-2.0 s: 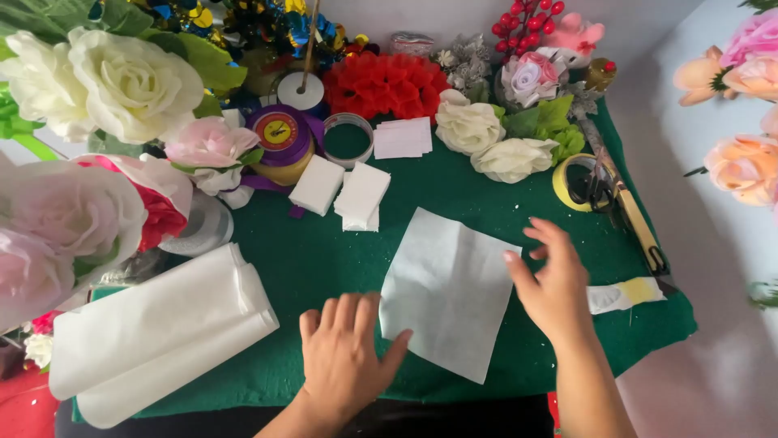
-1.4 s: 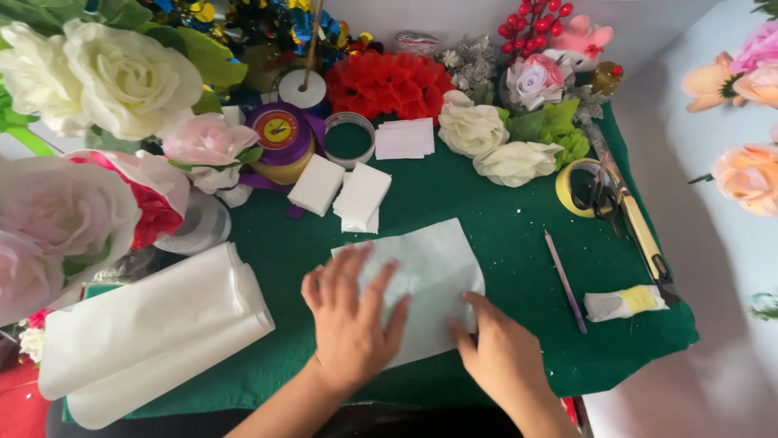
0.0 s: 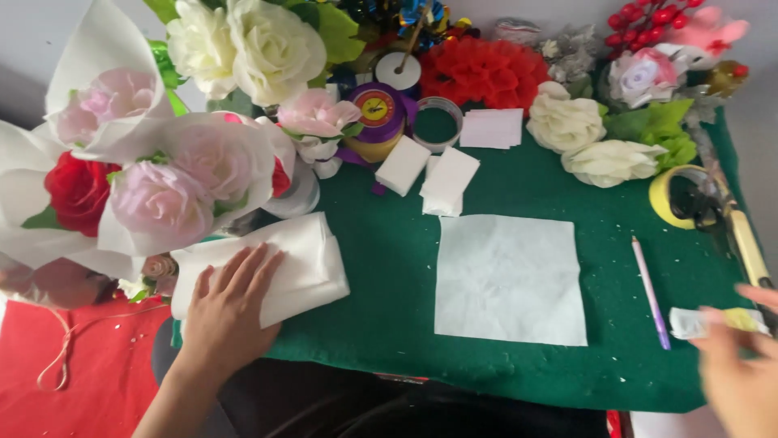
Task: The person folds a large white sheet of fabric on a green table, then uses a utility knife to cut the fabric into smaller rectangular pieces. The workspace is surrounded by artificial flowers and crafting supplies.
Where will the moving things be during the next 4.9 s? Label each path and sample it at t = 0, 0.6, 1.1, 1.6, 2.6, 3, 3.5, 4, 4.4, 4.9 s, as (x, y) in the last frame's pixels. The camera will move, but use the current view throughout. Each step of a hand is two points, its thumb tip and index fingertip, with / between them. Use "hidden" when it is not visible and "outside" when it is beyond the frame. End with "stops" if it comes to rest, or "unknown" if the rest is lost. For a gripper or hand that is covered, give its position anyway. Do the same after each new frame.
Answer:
long white fabric sheet: (261, 274) (292, 277) stops
left hand: (264, 319)/(279, 254) (328, 342)/(320, 278) (424, 223)/(503, 190) (436, 214)/(477, 180) (428, 212)/(483, 154) (470, 345)/(477, 297) (467, 345)/(474, 299) (489, 364)/(501, 349) (468, 351)/(487, 346) (466, 347)/(477, 349)
right hand: (682, 307)/(717, 281) (586, 297)/(596, 301) (568, 286)/(582, 275) (563, 285)/(577, 272) (570, 285)/(582, 274) (525, 299)/(529, 255) (477, 311)/(493, 259) (534, 399)/(519, 372) (499, 398)/(474, 367) (502, 400)/(472, 357)

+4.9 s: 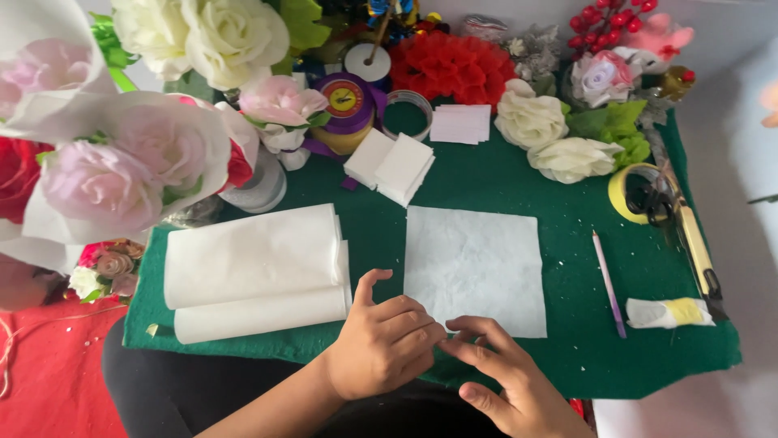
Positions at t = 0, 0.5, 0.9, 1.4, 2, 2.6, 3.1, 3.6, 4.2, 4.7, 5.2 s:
long white fabric sheet: (258, 273) (258, 273) (258, 273) (258, 273) (258, 273) (258, 273) (262, 264) (380, 288) (363, 302) (356, 313) (293, 285)
left hand: (429, 333)/(439, 335) (397, 304)/(404, 309) (391, 300)/(399, 309) (397, 300)/(401, 312) (392, 305)/(383, 316) (334, 321)/(344, 285) (240, 313)/(283, 254) (354, 295)/(385, 270) (358, 323)/(374, 315) (302, 298)/(303, 289) (228, 295)/(169, 268)
right hand: (464, 384)/(436, 344) (460, 356)/(449, 325) (460, 349)/(455, 317) (465, 334)/(483, 346) (460, 333)/(439, 327) (398, 328)/(394, 311) (399, 317)/(399, 304) (486, 296)/(469, 241) (476, 283)/(464, 261) (468, 330)/(474, 330) (523, 307)/(541, 307)

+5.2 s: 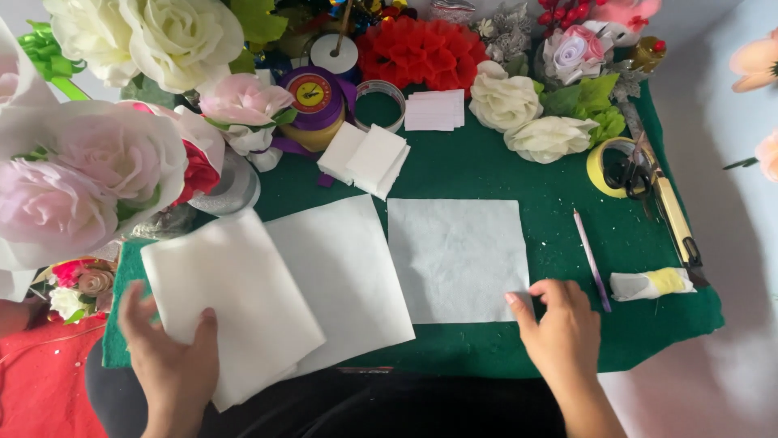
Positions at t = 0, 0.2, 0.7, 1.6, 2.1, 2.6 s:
square white fabric piece: (457, 259) (470, 263) (482, 262) stops
long white fabric sheet: (274, 298) (272, 297) (272, 297) (290, 318) (353, 300) (335, 298)
left hand: (207, 314)/(142, 291) (274, 334)/(238, 333) (437, 341)/(433, 301) (150, 375)/(175, 322) (140, 335)/(160, 304) (54, 332)/(56, 298)
right hand: (510, 298)/(529, 297) (529, 291)/(537, 292) (548, 283)/(566, 274) (446, 291)/(455, 272) (563, 275)/(583, 307) (614, 270)/(632, 309)

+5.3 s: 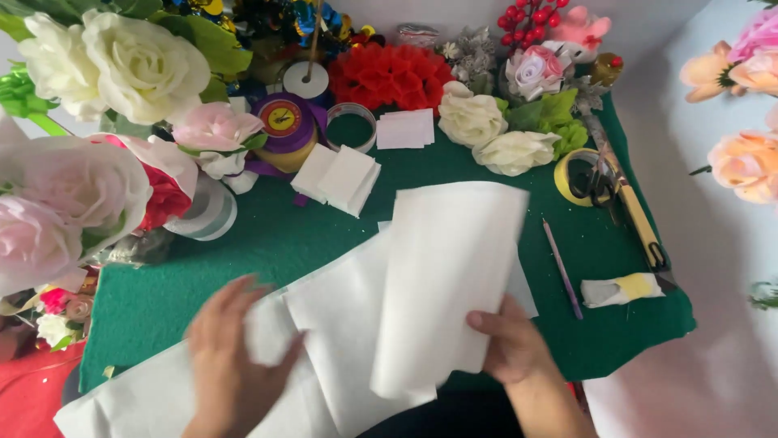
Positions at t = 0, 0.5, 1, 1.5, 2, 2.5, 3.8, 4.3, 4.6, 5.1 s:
long white fabric sheet: (346, 335) (337, 331) (283, 349) (300, 347) (308, 322) (351, 306) (317, 335) (321, 330) (316, 330) (319, 336)
right hand: (464, 325)/(450, 280) (540, 281)/(565, 266) (514, 304)/(556, 320) (518, 254)/(525, 254) (526, 246)/(528, 237) (523, 246)/(538, 256) (529, 232)/(533, 245) (531, 293)/(539, 251) (547, 325)/(563, 287) (548, 313)/(562, 284)

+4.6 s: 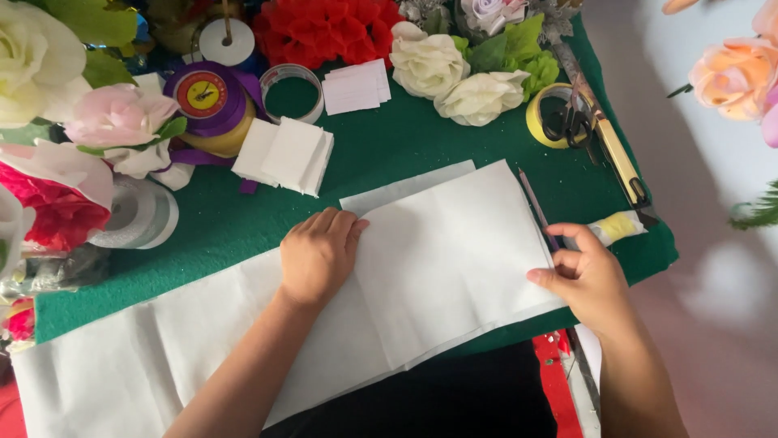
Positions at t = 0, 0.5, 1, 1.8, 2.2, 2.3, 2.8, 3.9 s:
long white fabric sheet: (292, 316) (296, 322) (295, 322) (296, 312) (298, 313) (298, 312) (300, 316) (320, 318)
left hand: (360, 223)/(348, 228) (419, 374)/(402, 297) (383, 353)/(397, 324) (370, 347)/(376, 351) (368, 345)/(376, 353) (368, 346)/(375, 356) (413, 379)/(376, 353) (403, 334)/(395, 272)
right hand: (534, 274)/(547, 232) (534, 262)/(546, 230) (542, 254)/(555, 228) (533, 256)/(550, 231) (536, 261)/(554, 232) (537, 262)/(555, 232) (536, 268)/(552, 240) (541, 246)/(533, 208)

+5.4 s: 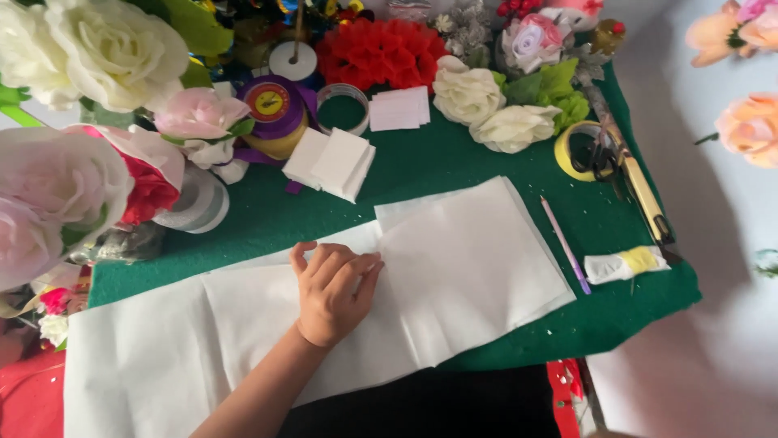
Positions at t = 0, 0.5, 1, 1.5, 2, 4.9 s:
long white fabric sheet: (316, 316) (319, 315) (319, 315) (320, 322) (304, 339) (291, 330)

